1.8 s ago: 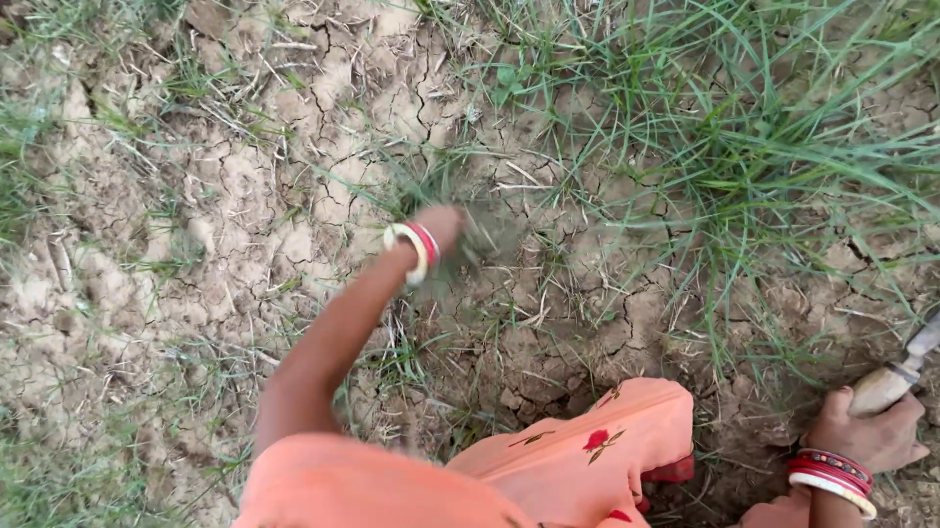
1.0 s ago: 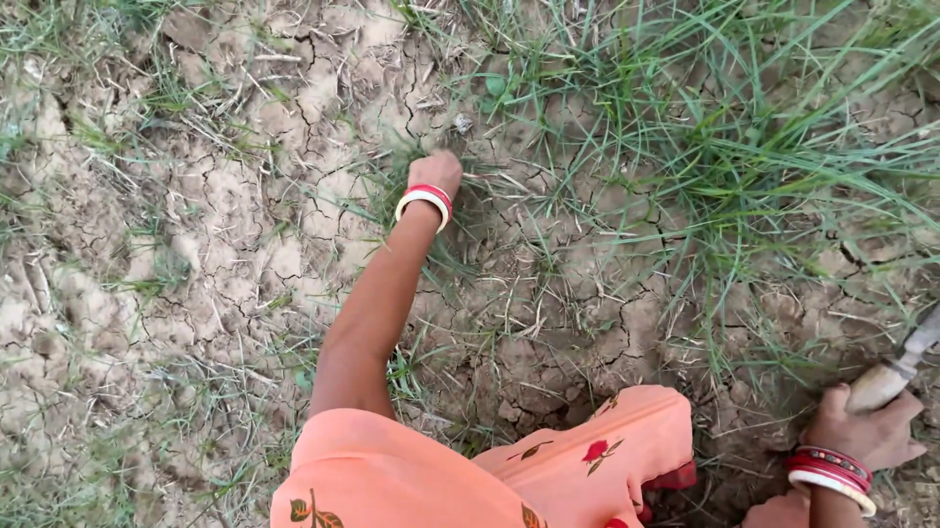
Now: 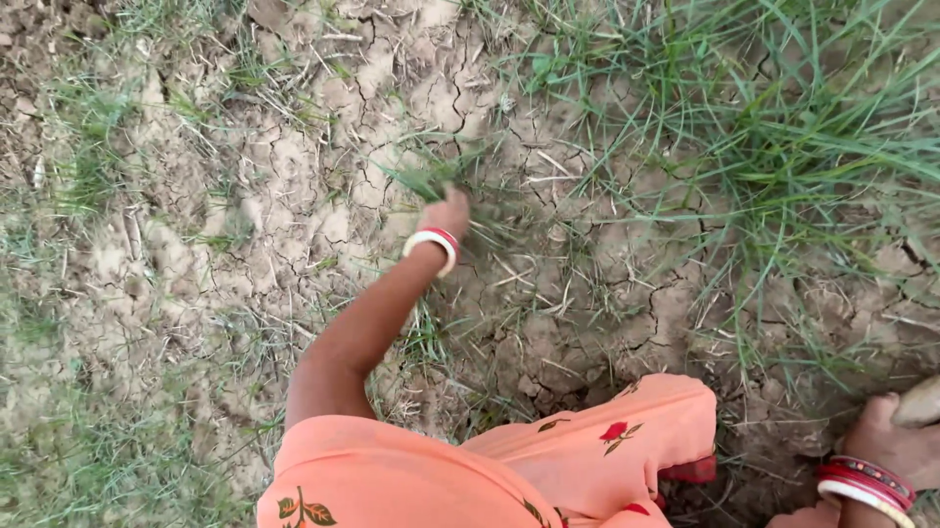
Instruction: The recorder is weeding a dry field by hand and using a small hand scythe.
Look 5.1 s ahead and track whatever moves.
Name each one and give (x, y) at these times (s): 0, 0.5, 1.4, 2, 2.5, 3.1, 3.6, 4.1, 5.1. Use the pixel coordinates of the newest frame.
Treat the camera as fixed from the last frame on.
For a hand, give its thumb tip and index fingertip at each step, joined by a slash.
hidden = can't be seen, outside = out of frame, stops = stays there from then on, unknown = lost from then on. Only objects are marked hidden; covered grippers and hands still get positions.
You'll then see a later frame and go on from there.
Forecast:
hand scythe with wooden handle: (922, 402) (927, 403) (925, 405) outside outside outside outside outside outside
bunch of long green grass: (445, 197) (440, 192) (505, 276) (446, 167) (488, 252) outside outside outside (745, 394)
left hand: (463, 203)/(452, 201) (447, 206)/(443, 208) (504, 287)/(514, 279) (449, 164)/(447, 170) (491, 250)/(489, 250) outside unknown
right hand: (890, 415)/(922, 428) (892, 416)/(928, 430) (887, 427)/(929, 429) (895, 400)/(937, 405) (904, 396)/outside (683, 424)/(718, 375) unknown

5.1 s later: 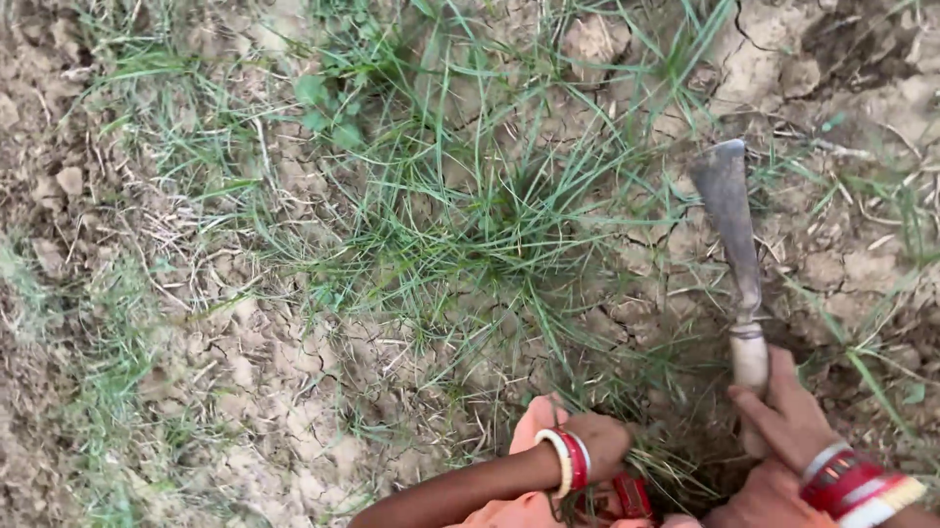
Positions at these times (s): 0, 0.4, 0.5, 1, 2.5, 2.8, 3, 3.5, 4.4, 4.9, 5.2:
hand scythe with wooden handle: (746, 293) (762, 375) (751, 432) outside (783, 368) (785, 364) (780, 363) (774, 367) (769, 357) (763, 353) (732, 376)
bunch of long green grass: (624, 440) (635, 482) (630, 502) (605, 498) (517, 274) (576, 372) (651, 450) (655, 353) (508, 319) (485, 304) (503, 345)
left hand: (619, 466)/(625, 439) (614, 503)/(622, 476) (609, 504)/(617, 485) (575, 505)/(590, 477) (531, 293)/(528, 293) (581, 405)/(588, 393) (652, 463)/(654, 452) (681, 366)/(681, 346) (524, 323)/(525, 316) (504, 309)/(502, 302) (511, 363)/(512, 359)
right hand: (731, 391)/(758, 353) (790, 469)/(821, 411) (800, 507)/(827, 431) outside (752, 419)/(804, 382) (752, 419)/(803, 382) (751, 415)/(802, 382) (749, 418)/(802, 383) (754, 411)/(807, 379) (753, 411)/(805, 378) (750, 440)/(786, 398)

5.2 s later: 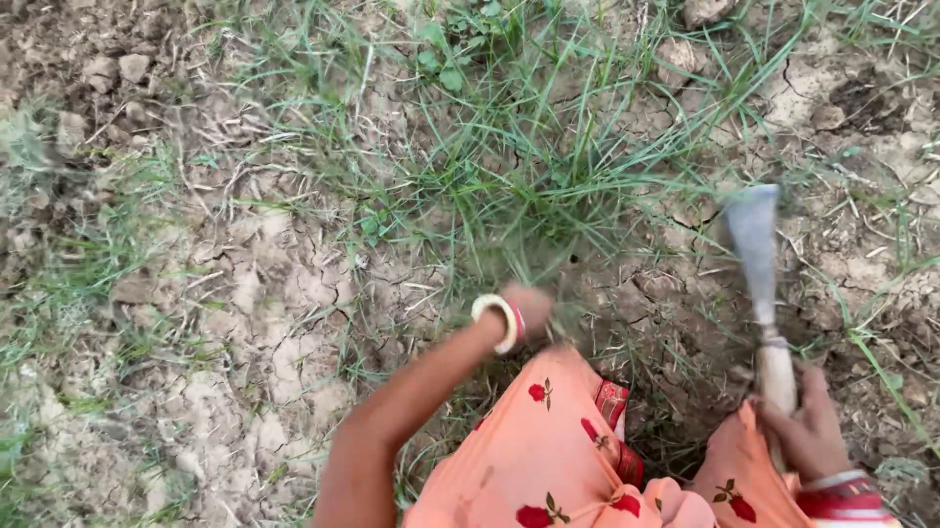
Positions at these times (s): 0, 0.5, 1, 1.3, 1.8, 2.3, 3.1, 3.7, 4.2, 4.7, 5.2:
hand scythe with wooden handle: (764, 314) (667, 393) (606, 335) (653, 381) (614, 311) (798, 262) (778, 263) (789, 261) (800, 264) (794, 265) (790, 268)
bunch of long green grass: (532, 301) (476, 363) (470, 371) (433, 375) (486, 313) (524, 238) (535, 229) (537, 302) (541, 227) (554, 222) (596, 346)
left hand: (537, 318)/(536, 317) (501, 393)/(491, 380) (476, 382)/(466, 367) (447, 383)/(434, 362) (479, 325)/(487, 313) (553, 262)/(567, 241) (538, 242)/(535, 241) (531, 331)/(526, 323) (574, 242)/(581, 228) (565, 236)/(557, 237) (584, 331)/(585, 322)
right hand: (757, 398)/(792, 363) (720, 475)/(703, 399) (621, 384)/(625, 349) (684, 443)/(674, 390) (627, 361)/(628, 328) (787, 370)/(819, 327) (752, 335)/(793, 305) (754, 331)/(795, 297) (761, 336)/(799, 301) (755, 339)/(794, 303) (750, 340)/(790, 307)

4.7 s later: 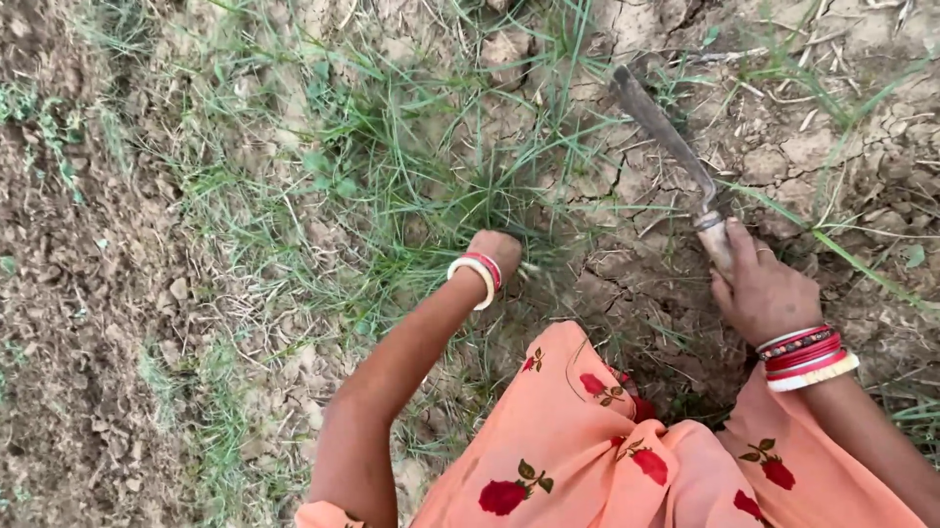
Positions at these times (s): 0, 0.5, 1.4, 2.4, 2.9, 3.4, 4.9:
hand scythe with wooden handle: (703, 191) (711, 193) (710, 186) (701, 267) (592, 290) (667, 193) (667, 193)
bunch of long green grass: (492, 249) (577, 351) (552, 269) (529, 328) (509, 325) (464, 303) (442, 317)
left hand: (507, 256)/(504, 260) (556, 343)/(558, 332) (555, 273)/(554, 271) (513, 346)/(511, 337) (501, 340)/(502, 331) (472, 316)/(472, 304) (461, 333)/(441, 308)
right hand: (713, 281)/(736, 223) (711, 283)/(736, 227) (711, 277)/(737, 220) (749, 365)/(749, 301) (601, 348)/(607, 302) (583, 266)/(583, 252) (457, 306)/(445, 299)

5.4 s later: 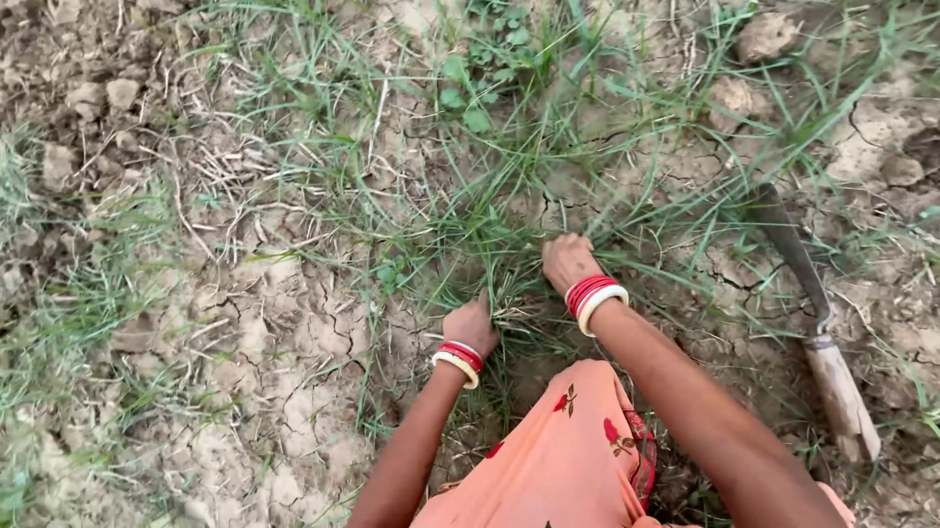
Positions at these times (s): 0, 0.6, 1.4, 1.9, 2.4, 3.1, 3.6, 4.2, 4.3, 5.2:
bunch of long green grass: (496, 308) (517, 293) (722, 284) hidden hidden hidden hidden hidden hidden hidden
small tuft of green grass: hidden hidden hidden hidden hidden (709, 207) (711, 195) (512, 345) (505, 318) (486, 319)
left hand: (495, 326)/(485, 297) (525, 308)/(517, 293) (662, 390)/(660, 331) (640, 394)/(645, 390) (626, 357)/(629, 357) (624, 364)/(630, 362) (626, 360)/(632, 360) (448, 343)/(446, 331) (429, 333)/(427, 323) (437, 311)/(422, 302)
right hand: (558, 256)/(560, 250) (606, 343)/(610, 323) (713, 305)/(752, 265) outside unknown

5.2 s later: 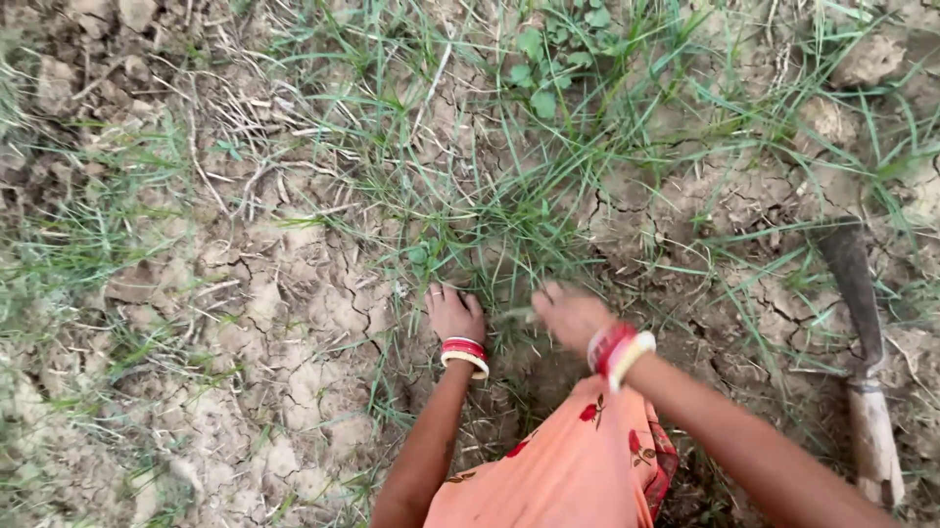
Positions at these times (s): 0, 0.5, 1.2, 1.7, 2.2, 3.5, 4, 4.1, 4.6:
small tuft of green grass: (521, 311) (559, 235) (523, 189) (520, 212) (515, 252) (628, 128) (634, 148) (649, 148) (676, 231)
left hand: (466, 295)/(450, 284) (463, 293)/(445, 280) (465, 294)/(445, 280) (463, 295)/(447, 282) (471, 303)/(447, 285) (534, 238)/(532, 223) (628, 192)/(634, 129) (633, 192)/(653, 132) (649, 247)/(673, 221)
right hand: (556, 322)/(545, 306) (564, 258)/(567, 255) (518, 233)/(503, 211) (524, 236)/(530, 238) (536, 277)/(529, 253) (606, 174)/(607, 157) (630, 163)/(631, 169) (635, 169)/(635, 174) (667, 263)/(694, 227)

